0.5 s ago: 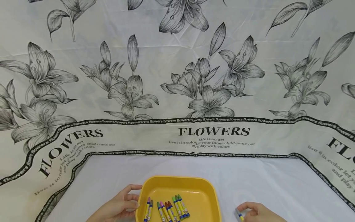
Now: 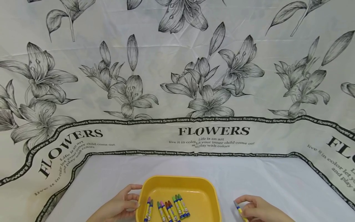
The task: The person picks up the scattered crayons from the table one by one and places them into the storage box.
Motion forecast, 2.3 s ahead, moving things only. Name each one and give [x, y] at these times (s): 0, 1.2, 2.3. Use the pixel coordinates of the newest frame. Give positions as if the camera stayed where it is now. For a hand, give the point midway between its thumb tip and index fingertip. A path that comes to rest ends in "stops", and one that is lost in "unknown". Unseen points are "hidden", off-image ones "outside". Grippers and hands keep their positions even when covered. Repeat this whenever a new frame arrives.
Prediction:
gray crayon with yellow wrapper: [241, 212] [217, 193] hidden
right hand: [244, 207] [217, 186] unknown

